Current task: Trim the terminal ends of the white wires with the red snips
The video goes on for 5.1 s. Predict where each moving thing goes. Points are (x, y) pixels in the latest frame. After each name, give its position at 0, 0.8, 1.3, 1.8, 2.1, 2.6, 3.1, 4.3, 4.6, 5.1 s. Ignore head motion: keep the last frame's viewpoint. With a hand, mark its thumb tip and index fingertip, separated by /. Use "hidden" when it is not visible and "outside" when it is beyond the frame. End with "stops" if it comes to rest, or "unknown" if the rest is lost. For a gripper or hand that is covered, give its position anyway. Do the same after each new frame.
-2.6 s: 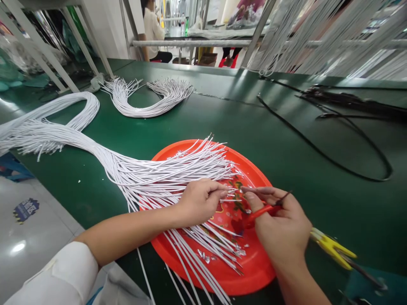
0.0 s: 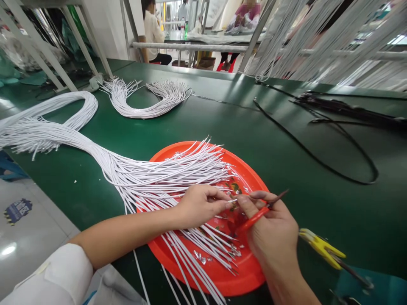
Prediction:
red-handled snips: (261, 213) (263, 214) (231, 219) (232, 221) (247, 221) (251, 217) (245, 218) (254, 216) (246, 218) (258, 215)
white wire: (229, 202) (228, 199) (224, 198) (224, 198) (223, 193) (227, 199) stops
left hand: (233, 205)/(232, 207) (231, 201)/(227, 203) (235, 202)/(229, 199) (234, 203)/(228, 201) (231, 197)/(225, 195) (229, 201)/(227, 201) stops
right hand: (239, 196)/(250, 196) (240, 196)/(250, 197) (219, 210)/(225, 212) (218, 211)/(219, 209) (224, 207)/(230, 203) (235, 201)/(242, 201) (236, 203)/(242, 206) (234, 199)/(247, 198) (235, 204)/(242, 205) (237, 197)/(249, 199)

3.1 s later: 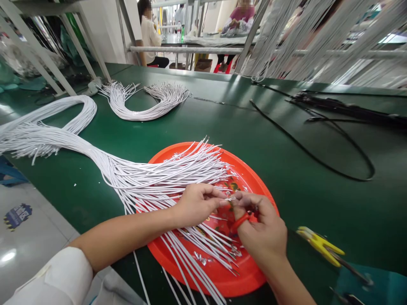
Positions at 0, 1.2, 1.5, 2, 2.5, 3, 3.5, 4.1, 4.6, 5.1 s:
red-handled snips: (244, 218) (252, 215) (244, 217) (257, 214) (257, 215) (255, 214) (253, 216) (250, 214) (258, 207) (260, 202)
white wire: (226, 200) (225, 199) (225, 200) (226, 199) (226, 200) (227, 201) (229, 210) (225, 199) (224, 197) hidden
left hand: (229, 202)/(226, 202) (229, 200)/(226, 200) (228, 201)/(228, 201) (230, 202)/(227, 202) (229, 203)/(225, 201) (229, 203)/(226, 208) (233, 212)/(230, 216) (224, 199)/(226, 202) (226, 200)/(225, 202) (226, 226)/(230, 231)
right hand: (235, 203)/(240, 205) (232, 198)/(245, 197) (234, 204)/(240, 205) (236, 197)/(247, 198) (234, 198)/(248, 199) (233, 197)/(248, 203) (229, 202)/(241, 199) (230, 198)/(238, 197) (243, 193)/(249, 193) (248, 192)/(253, 192)

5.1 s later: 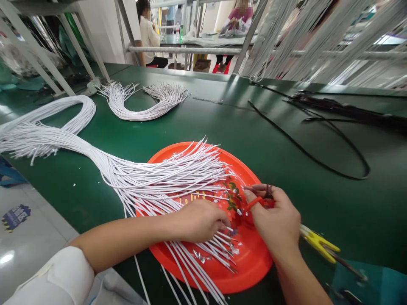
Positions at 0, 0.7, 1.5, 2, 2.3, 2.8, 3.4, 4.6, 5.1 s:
red-handled snips: (258, 201) (259, 199) (264, 212) (258, 212) (261, 210) (233, 213) (231, 215) (258, 208) (248, 214)
white wire: (229, 229) (218, 198) (229, 196) (221, 199) (227, 198) (224, 194) (225, 197) (226, 198) (226, 202)
left hand: (224, 225)/(229, 229) (214, 201)/(210, 200) (226, 196)/(229, 197) (227, 201)/(229, 191) (228, 199)/(233, 201) (226, 196)/(232, 196) (227, 199)/(232, 202) (221, 198)/(228, 201) (218, 202)/(226, 205)
right hand: (246, 191)/(251, 191) (247, 190)/(252, 188) (243, 193)/(252, 191) (236, 196)/(246, 193) (238, 195)/(248, 193) (219, 206)/(223, 207) (220, 207)/(224, 210) (235, 192)/(243, 191) (232, 204)/(237, 201)

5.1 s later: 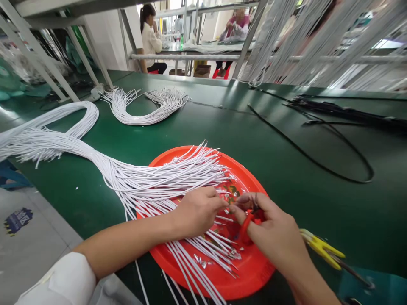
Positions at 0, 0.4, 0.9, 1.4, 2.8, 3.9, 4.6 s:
red-handled snips: (249, 218) (262, 218) (256, 219) (257, 217) (281, 211) (256, 209) (254, 207)
white wire: hidden hidden hidden hidden (223, 222) (215, 190) (209, 192)
left hand: (219, 205)/(227, 209) (224, 208)/(235, 214) (221, 202)/(234, 208) (223, 202)/(227, 202) (218, 218)/(221, 223) (207, 196)/(206, 197) (197, 193)/(198, 194)
right hand: (232, 208)/(237, 205) (234, 212)/(241, 206) (234, 210)/(234, 200) (231, 206)/(239, 199) (257, 191)/(269, 192) (236, 195)/(246, 193) (232, 196)/(244, 193)

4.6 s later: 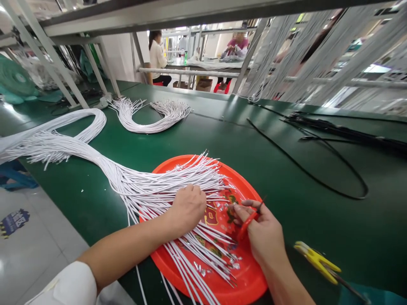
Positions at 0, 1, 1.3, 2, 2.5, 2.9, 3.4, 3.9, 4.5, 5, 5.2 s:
red-handled snips: (252, 217) (255, 223) (254, 223) (250, 224) (254, 225) (251, 224) (251, 223) (239, 226) (225, 229) (238, 231) (247, 227)
white wire: (210, 200) (225, 212) (225, 211) (222, 210) (223, 208) (226, 214) (225, 214) (217, 203) (220, 208) (217, 201) (220, 206)
left hand: (198, 200)/(199, 201) (223, 213)/(227, 214) (224, 214)/(224, 217) (218, 211)/(221, 213) (221, 208)/(223, 212) (219, 215)/(223, 221) (221, 213)/(224, 220) (219, 204)/(220, 206) (221, 210)/(223, 213) (216, 202)/(218, 206) (217, 205)/(219, 213)
right hand: (231, 204)/(243, 203) (234, 207)/(244, 207) (231, 208)/(241, 208) (229, 208)/(238, 208) (235, 207)/(244, 207) (231, 207)/(239, 207) (231, 205)/(240, 206) (222, 213)/(228, 213) (213, 219)/(218, 221) (219, 219)/(224, 219) (233, 209)/(237, 204)

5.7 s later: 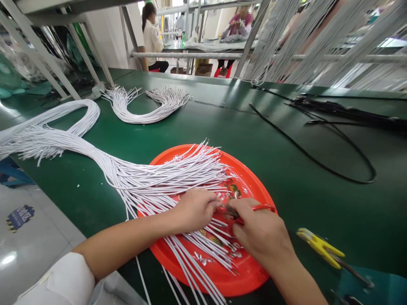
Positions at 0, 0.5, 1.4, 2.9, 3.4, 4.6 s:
red-handled snips: (249, 211) (243, 219) (247, 229) (258, 205) (265, 206) (239, 209)
white wire: (221, 204) (223, 206) (226, 222) (220, 191) hidden hidden
white wire: hidden hidden hidden hidden (225, 231) (219, 194)
left hand: (218, 202)/(219, 212) (219, 204)/(219, 213) (220, 218)/(226, 223) (219, 194)/(220, 194) (222, 228)/(223, 231) (215, 198)/(219, 198)
right hand: (238, 218)/(224, 207) (235, 208)/(232, 206) (230, 221)/(233, 222) (242, 194)/(249, 192) (250, 190)/(258, 191) (225, 196)/(231, 194)

